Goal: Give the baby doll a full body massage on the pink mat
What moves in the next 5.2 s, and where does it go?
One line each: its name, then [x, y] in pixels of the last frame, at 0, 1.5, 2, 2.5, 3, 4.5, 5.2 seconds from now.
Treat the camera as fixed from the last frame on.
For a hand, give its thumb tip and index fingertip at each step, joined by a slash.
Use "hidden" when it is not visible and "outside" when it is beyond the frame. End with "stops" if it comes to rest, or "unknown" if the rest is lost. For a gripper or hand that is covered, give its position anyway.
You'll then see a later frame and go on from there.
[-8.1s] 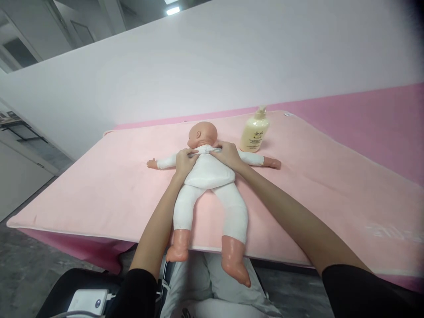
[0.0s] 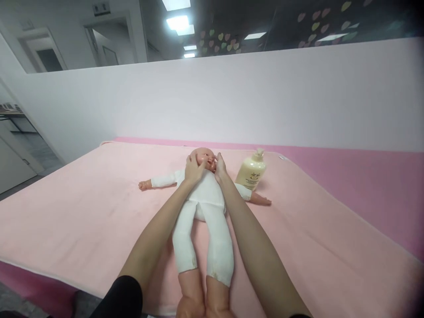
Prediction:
left hand: [205, 160]/[196, 150] [194, 153]/[199, 148] [195, 150]/[197, 148] [192, 153]/[197, 148] [197, 153]/[196, 148] [201, 165]/[193, 149] [195, 159]/[192, 151]
right hand: [219, 153]/[211, 157] [204, 153]/[203, 148] [204, 150]/[202, 148] [205, 154]/[202, 148] [200, 153]/[202, 148] [200, 165]/[207, 150] [208, 160]/[206, 153]

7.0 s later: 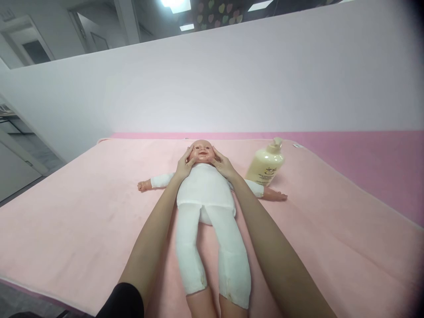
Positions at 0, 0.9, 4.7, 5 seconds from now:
left hand: [197, 156]/[193, 145] [195, 152]/[194, 147] [179, 180]/[186, 174] [179, 182]/[186, 175]
right hand: [208, 157]/[212, 145] [209, 155]/[210, 147] [182, 187]/[185, 190] [191, 183]/[194, 171]

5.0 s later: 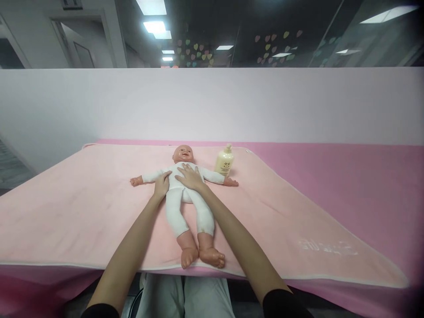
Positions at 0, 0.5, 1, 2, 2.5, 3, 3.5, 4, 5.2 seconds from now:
left hand: [167, 177]/[172, 172] [187, 185]/[196, 183] [181, 173]/[180, 167] [173, 182]/[182, 182] [188, 180]/[195, 178] [171, 175]/[175, 171] [171, 176]/[175, 172] [184, 182]/[192, 181] [178, 175]/[178, 170]
right hand: [176, 176]/[178, 168] [199, 173]/[196, 167] [193, 176]/[188, 171] [193, 176]/[191, 169] [194, 175]/[191, 170] [181, 177]/[177, 180] [182, 175]/[184, 168] [196, 175]/[195, 169] [181, 180]/[179, 173]

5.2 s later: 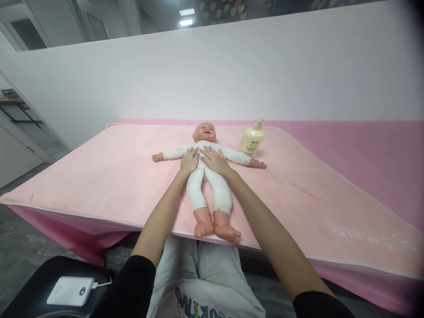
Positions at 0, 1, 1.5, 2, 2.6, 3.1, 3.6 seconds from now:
left hand: [197, 153]/[198, 148] [197, 150]/[191, 143] [181, 156]/[176, 146] [172, 156]/[157, 147] [165, 156]/[149, 148] [164, 158]/[157, 152] [163, 158]/[157, 153]
right hand: [201, 158]/[198, 151] [201, 149]/[204, 142] [223, 157]/[231, 150] [249, 155]/[246, 158] [255, 157]/[253, 160] stops

